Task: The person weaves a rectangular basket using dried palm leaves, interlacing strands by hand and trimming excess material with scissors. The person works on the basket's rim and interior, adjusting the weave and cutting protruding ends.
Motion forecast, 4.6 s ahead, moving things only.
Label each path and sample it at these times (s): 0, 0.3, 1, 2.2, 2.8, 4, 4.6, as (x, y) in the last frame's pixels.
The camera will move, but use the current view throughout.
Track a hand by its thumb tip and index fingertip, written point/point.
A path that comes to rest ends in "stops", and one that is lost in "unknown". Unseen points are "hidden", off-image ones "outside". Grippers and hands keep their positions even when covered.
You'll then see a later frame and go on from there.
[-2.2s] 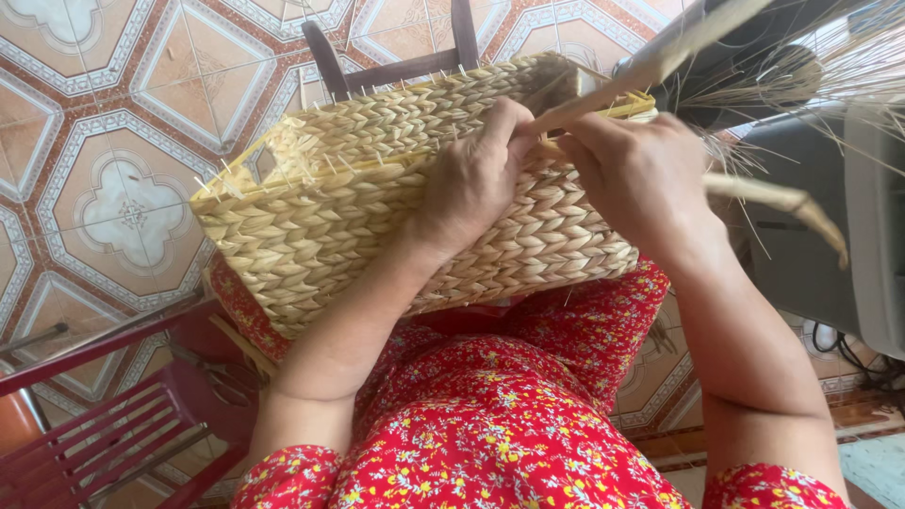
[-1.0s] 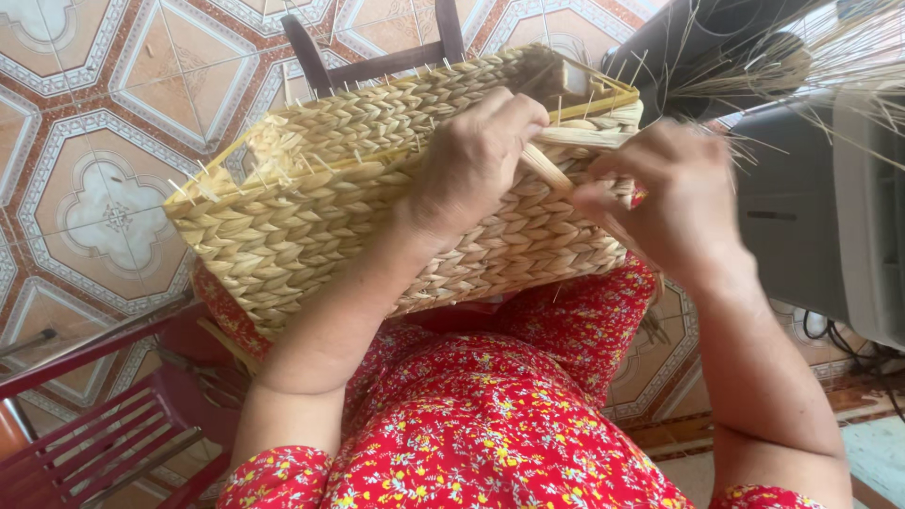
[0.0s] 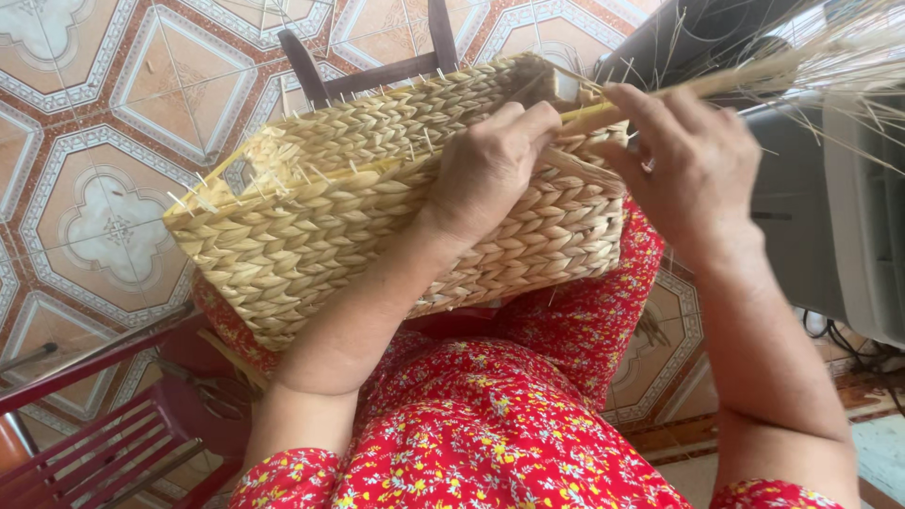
long tan dried leaf strand: (693, 88) (601, 145) (822, 158) (707, 210) (609, 119) (663, 166) (630, 135)
short pale dried leaf strand: (583, 170) (594, 170) hidden (626, 195) hidden hidden hidden
left hand: (555, 123)/(553, 134) (556, 135)/(554, 131) (575, 119)/(565, 130) (571, 132)/(573, 103) (594, 115)/(593, 119) (604, 138)/(610, 127) (603, 127)/(606, 102)
right hand: (597, 151)/(618, 111) (611, 143)/(638, 135) (628, 139)/(645, 133) (641, 153)/(655, 146) (627, 105)/(633, 109) (644, 134)/(655, 119) (626, 177)/(639, 150)

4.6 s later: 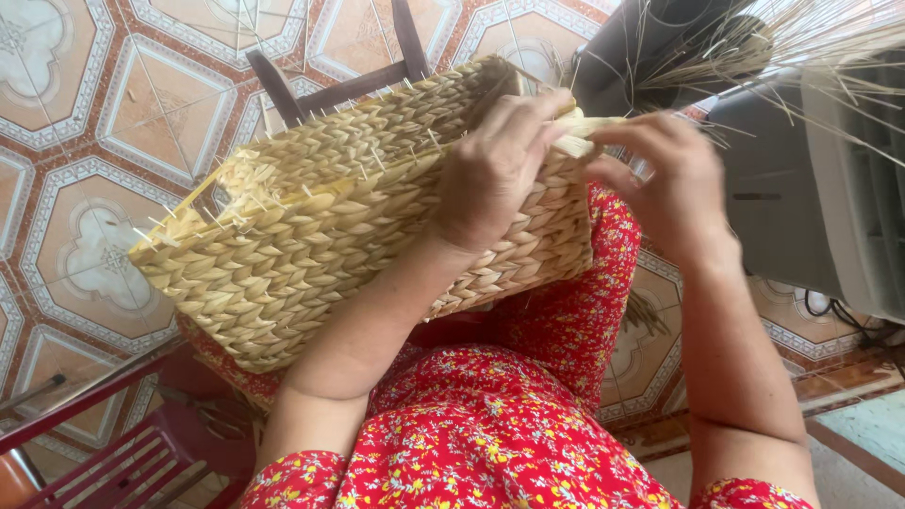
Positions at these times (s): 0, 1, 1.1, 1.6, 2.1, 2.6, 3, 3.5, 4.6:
long tan dried leaf strand: (594, 130) (785, 223) (785, 230) (664, 182) (636, 190) (618, 187) (585, 186) (545, 175) (561, 127)
left hand: (564, 124)/(564, 100) (570, 160)/(572, 145) (565, 157)/(572, 145) (563, 151)/(563, 140) (550, 145)/(562, 137) (540, 149)/(552, 138) (544, 152)/(562, 106) (543, 167)/(548, 145) (539, 149)/(539, 135)
right hand: (596, 171)/(607, 143) (839, 129)/(838, 119) (787, 120)/(801, 113) (623, 116)/(616, 90) (585, 120)/(572, 112) (576, 101)/(562, 107) (576, 103)/(566, 102) (591, 101)/(583, 102) (598, 95)/(609, 91)

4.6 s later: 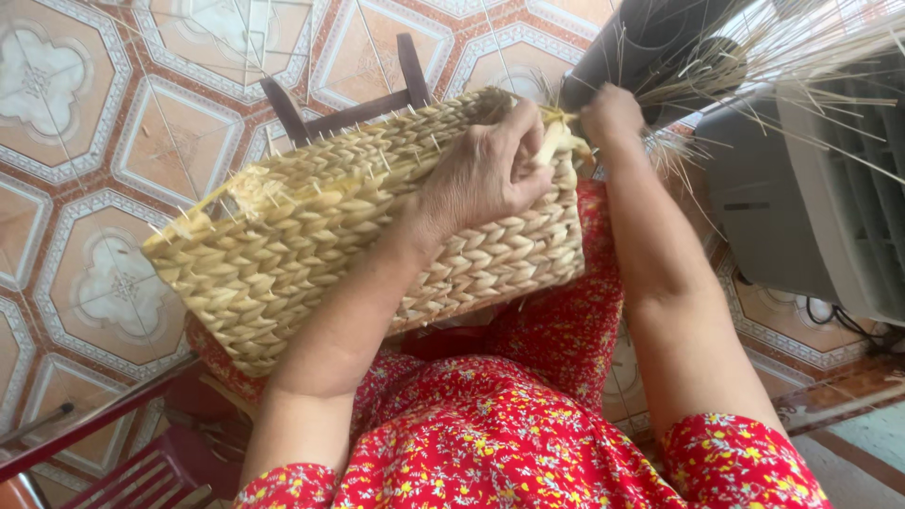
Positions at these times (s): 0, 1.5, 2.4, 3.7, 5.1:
rectangular woven basket: (371, 229) (402, 219) (400, 230) (456, 198) (401, 240)
metal scissors: (210, 425) (210, 425) (210, 425) (215, 416) (458, 327)
left hand: (531, 162)/(530, 148) (135, 173)/(114, 162) (259, 352)/(232, 325) (239, 415)/(232, 425) (380, 329)/(385, 324)
right hand: (590, 111)/(600, 107) (651, 139)/(632, 139) (609, 187)/(609, 184) (631, 185)/(628, 180) (477, 366)/(468, 313)

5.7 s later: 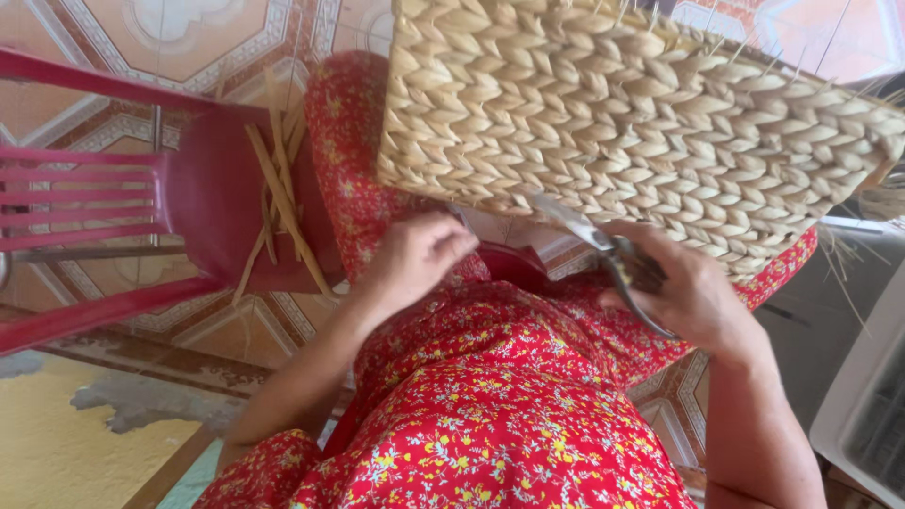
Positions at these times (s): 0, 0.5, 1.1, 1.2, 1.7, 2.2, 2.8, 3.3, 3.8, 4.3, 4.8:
rectangular woven basket: (629, 127) (627, 137) (623, 143) (619, 140) (614, 138) (613, 131) (630, 133) (634, 134) (633, 128) (639, 136) (639, 135)
metal scissors: (608, 247) (667, 189) (571, 18) (555, 6) outside (636, 31) (678, 54) (623, 10) (714, 70) (678, 34) (745, 76)
left hand: (473, 241)/(465, 244) outside outside/(416, 3) outside/(415, 3) outside/(421, 2) (464, 26)/(481, 15) (516, 53)/(543, 27) (506, 52)/(544, 32) outside outside outside/(632, 2)
right hand: (605, 301)/(614, 234) (646, 256)/(677, 176) (577, 116)/(599, 31) (560, 109)/(585, 21) (557, 94)/(583, 20) (627, 150)/(659, 49) (654, 167)/(701, 72) (606, 111)/(642, 35) (676, 181)/(728, 95) (637, 124)/(670, 60) (691, 177)/(745, 95)

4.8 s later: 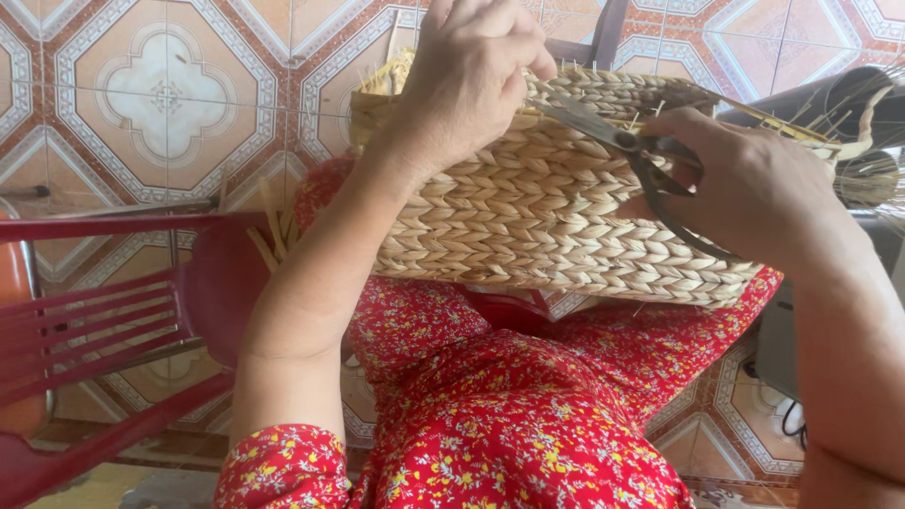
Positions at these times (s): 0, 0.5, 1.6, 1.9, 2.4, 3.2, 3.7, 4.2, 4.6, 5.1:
rectangular woven basket: (573, 184) (572, 185) (570, 186) (581, 181) (577, 181) (583, 183) (595, 188) (595, 188) (555, 184) (554, 188)
metal scissors: (628, 141) (601, 125) (739, 193) (700, 166) (744, 192) (726, 178) (815, 243) (693, 269) (757, 258) (731, 245)
left hand: (516, 51)/(535, 80) (525, 61)/(537, 94) (626, 112)/(610, 105) (642, 107)/(617, 106) (648, 86)/(644, 67) (701, 90)/(685, 101) (628, 112)/(643, 98) (422, 101)/(425, 94) (682, 211)/(683, 198) (726, 169)/(712, 175)
right hand: (628, 213)/(660, 132) (612, 187)/(615, 108) (735, 263)/(761, 189) (703, 232)/(721, 154) (744, 265)/(767, 193) (734, 235)/(749, 171) (788, 296)/(834, 234) (692, 290)/(710, 255) (764, 296)/(781, 257) (728, 267)/(749, 229)

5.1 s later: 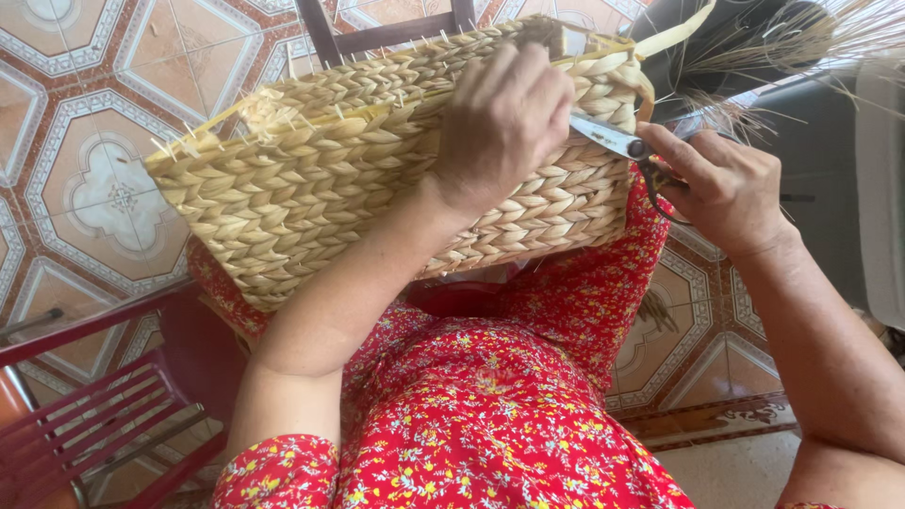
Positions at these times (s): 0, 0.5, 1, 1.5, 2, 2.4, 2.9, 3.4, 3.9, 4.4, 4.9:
rectangular woven basket: (403, 163) (391, 174) (413, 173) (431, 164) (405, 177) (417, 176) (426, 171) (423, 171) (403, 180) (407, 175) (401, 181)
metal scissors: (638, 148) (621, 155) (306, 226) (302, 197) (366, 224) (347, 194) (495, 198) (477, 188) (557, 175) (560, 131) (722, 114)
left hand: (570, 78)/(555, 91) (242, 208)/(240, 193) (214, 157)/(222, 153) (260, 152)/(232, 158) (220, 175)/(229, 155) (229, 157)/(225, 137) (310, 140)/(309, 113) (442, 111)/(431, 129) (468, 114)/(449, 60) (550, 101)/(511, 116) (511, 46)/(518, 7)
right hand: (646, 171)/(645, 126) (604, 189)/(629, 132) (346, 248)/(285, 202) (360, 222)/(292, 174) (408, 241)/(351, 198) (387, 221)/(337, 173) (513, 223)/(485, 172) (512, 219)/(468, 158) (556, 200)/(545, 138) (578, 172)/(560, 100) (655, 165)/(703, 119)

